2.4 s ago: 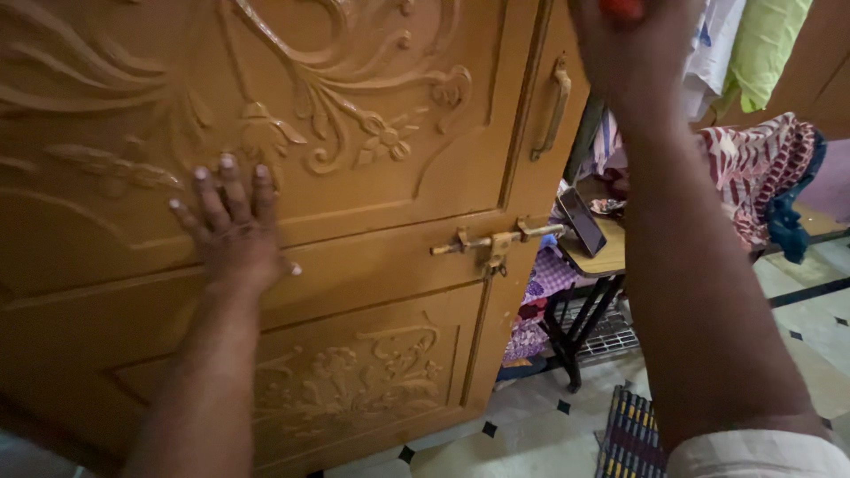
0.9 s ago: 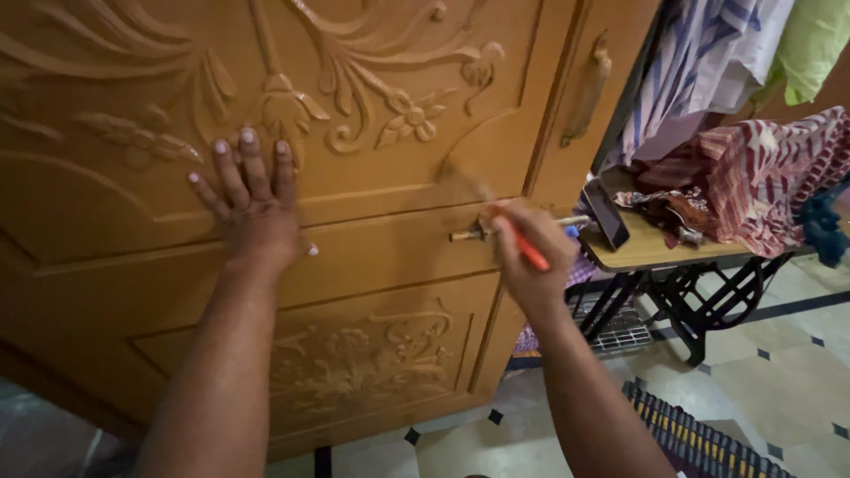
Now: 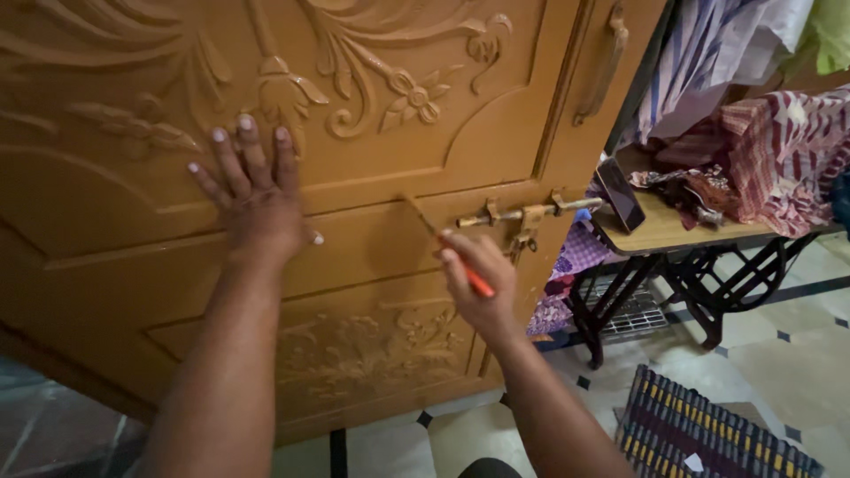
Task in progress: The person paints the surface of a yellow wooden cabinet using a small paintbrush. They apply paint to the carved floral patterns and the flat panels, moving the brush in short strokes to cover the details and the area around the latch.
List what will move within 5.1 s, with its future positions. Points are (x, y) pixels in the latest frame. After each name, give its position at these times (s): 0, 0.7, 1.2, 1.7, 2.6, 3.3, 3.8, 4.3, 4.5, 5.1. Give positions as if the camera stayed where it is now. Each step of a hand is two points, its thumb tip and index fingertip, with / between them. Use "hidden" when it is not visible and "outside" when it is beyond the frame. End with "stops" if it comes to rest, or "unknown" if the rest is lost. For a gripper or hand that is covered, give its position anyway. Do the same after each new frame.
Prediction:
small paintbrush with orange-red handle: (444, 243) (429, 246) (421, 247) (507, 243) (449, 242) (445, 236) (421, 235) (310, 258) (311, 247) (417, 236)
left hand: (319, 236)/(280, 130) (310, 257)/(270, 192) (273, 284)/(234, 239) (255, 277)/(237, 232) (243, 275)/(233, 232) (275, 284)/(234, 232) (272, 275)/(237, 233) (273, 277)/(235, 233) (269, 277)/(234, 231) (268, 272)/(241, 230)
right hand: (458, 250)/(457, 232) (434, 251)/(436, 234) (415, 247)/(418, 232) (492, 247)/(491, 232) (439, 242)/(436, 232) (440, 239)/(442, 222) (430, 236)/(421, 227) (322, 268)/(320, 250) (315, 252)/(310, 237) (422, 236)/(416, 222)

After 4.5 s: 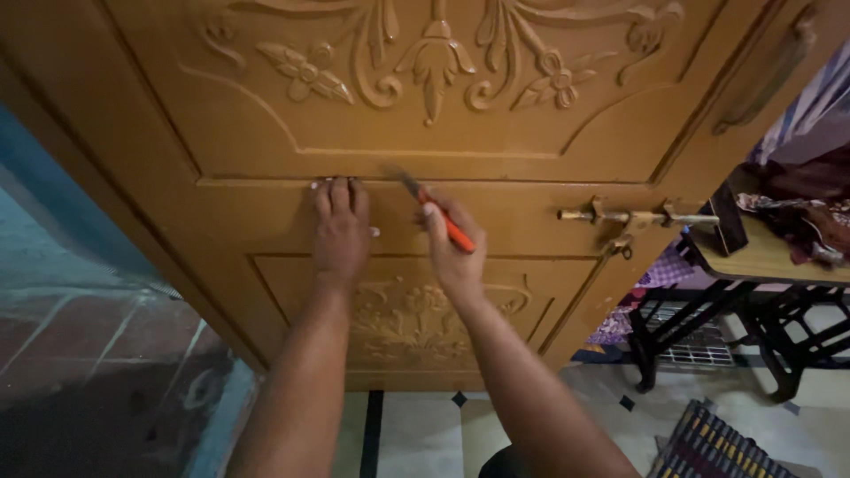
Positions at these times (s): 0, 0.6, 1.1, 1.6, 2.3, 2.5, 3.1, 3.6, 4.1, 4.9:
small paintbrush with orange-red handle: (428, 203) (525, 212) (594, 205) (624, 186) (659, 168) (675, 163) (717, 144) (752, 125) (784, 88) (821, 11)
right hand: (431, 208)/(427, 195) (532, 212)/(526, 199) (602, 208)/(599, 194) (629, 189)/(624, 177) (672, 168)/(665, 154) (692, 164)/(679, 151) (735, 150)/(725, 136) (764, 126)/(757, 113) (795, 93)/(794, 73) (791, 24)/outside

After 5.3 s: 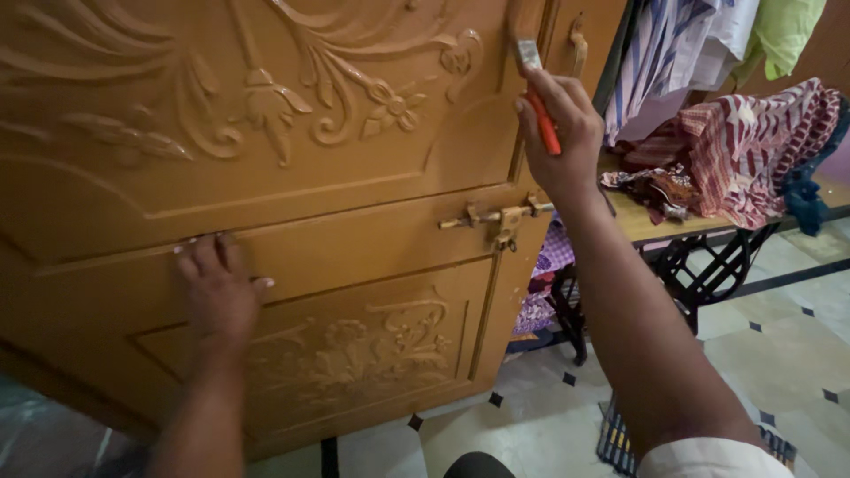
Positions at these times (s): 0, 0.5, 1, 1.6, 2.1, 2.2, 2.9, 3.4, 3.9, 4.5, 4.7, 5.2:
small paintbrush with orange-red handle: (534, 88) (524, 154) (517, 204) (501, 224) (468, 232) (459, 234) (447, 228) (484, 227) (430, 236) (321, 251) (344, 247) (415, 238)
right hand: (522, 99)/(531, 67) (518, 171)/(523, 144) (508, 219)/(516, 197) (489, 234)/(499, 213) (456, 241)/(465, 219) (447, 243)/(455, 222) (458, 233)/(451, 219) (495, 231)/(489, 217) (423, 251)/(435, 222) (326, 262)/(325, 239) (351, 258)/(350, 234) (415, 247)/(421, 223)

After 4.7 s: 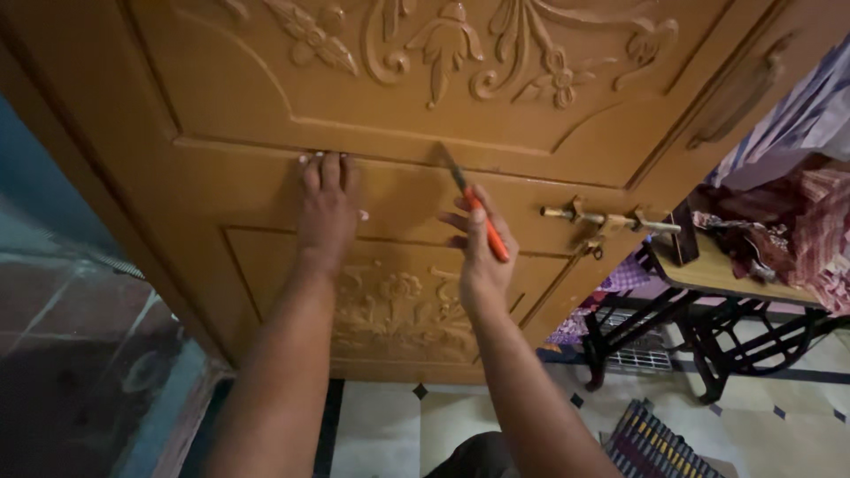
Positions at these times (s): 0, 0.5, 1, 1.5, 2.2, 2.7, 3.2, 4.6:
small paintbrush with orange-red handle: (471, 199) (541, 214) (517, 205) (474, 210) (566, 202) (458, 196) (487, 188) (565, 260)
left hand: (361, 205)/(346, 151) (361, 202)/(348, 152) (360, 201)/(348, 150) (366, 210)/(349, 152) (365, 214)/(348, 152) (371, 212)/(350, 152) (370, 211)/(350, 149) (382, 214)/(355, 157)
right hand: (479, 211)/(477, 190) (543, 222)/(548, 201) (520, 219)/(524, 196) (477, 222)/(482, 198) (569, 207)/(565, 192) (460, 208)/(463, 186) (497, 194)/(483, 185) (560, 265)/(566, 245)

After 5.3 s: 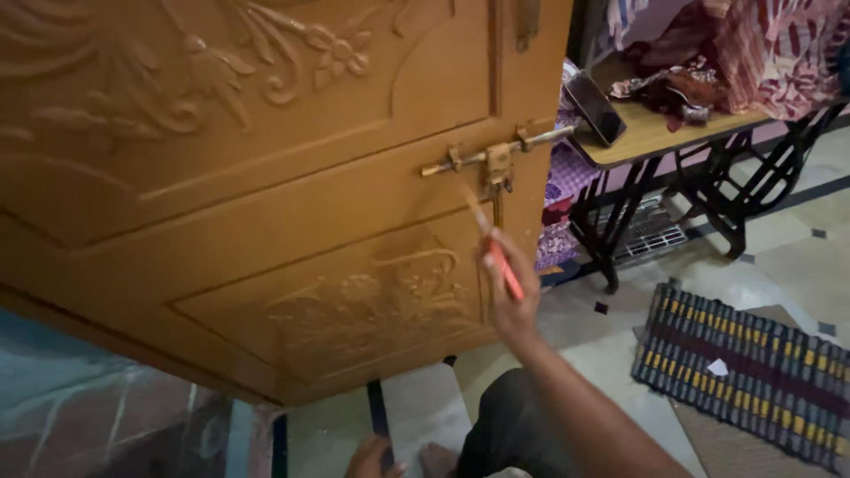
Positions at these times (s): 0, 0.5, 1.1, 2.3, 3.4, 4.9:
small paintbrush with orange-red handle: (491, 243) (362, 232) (434, 217) (286, 254) (233, 262) (205, 117)
left hand: (408, 446)/(392, 424) (334, 466)/(298, 447) (313, 421)/(274, 409) (214, 263)/(155, 222) (160, 255)/(132, 213) (205, 152)/(42, 62)
right hand: (485, 262)/(492, 237) (358, 248)/(361, 219) (429, 234)/(439, 208) (304, 291)/(286, 258) (263, 274)/(215, 253) (229, 138)/(190, 107)

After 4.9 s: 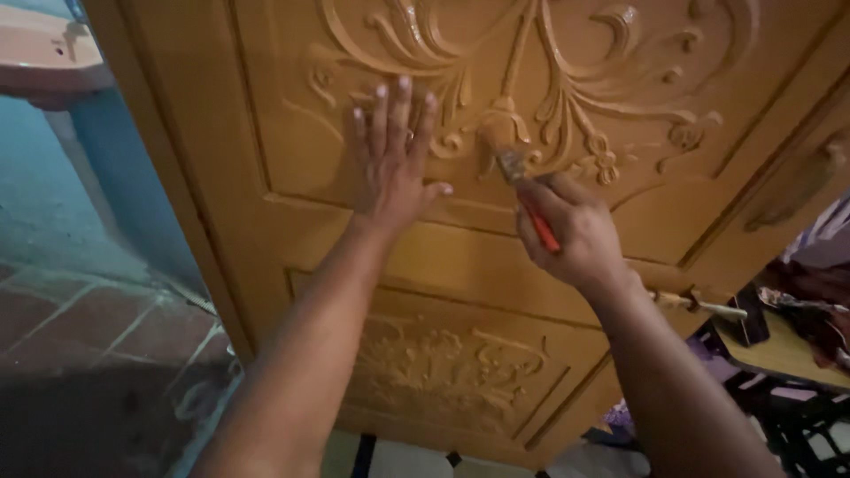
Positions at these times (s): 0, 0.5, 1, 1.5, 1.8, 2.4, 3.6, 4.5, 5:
small paintbrush with orange-red handle: (522, 186) (532, 174) (522, 150) (523, 153) (530, 129) (500, 151) (499, 201) (469, 207) (462, 195)
left hand: (450, 192)/(424, 95) (446, 193)/(433, 72) (441, 188)/(439, 72) (443, 190)/(443, 73) (441, 181)/(436, 69) (409, 175)/(408, 68) (420, 191)/(415, 72) stops
right hand: (524, 206)/(520, 175) (534, 185)/(529, 158) (523, 162)/(519, 139) (525, 156)/(516, 130) (533, 152)/(531, 121) (499, 166)/(492, 134) (496, 209)/(487, 186) (471, 221)/(466, 193) (462, 206)/(461, 179)

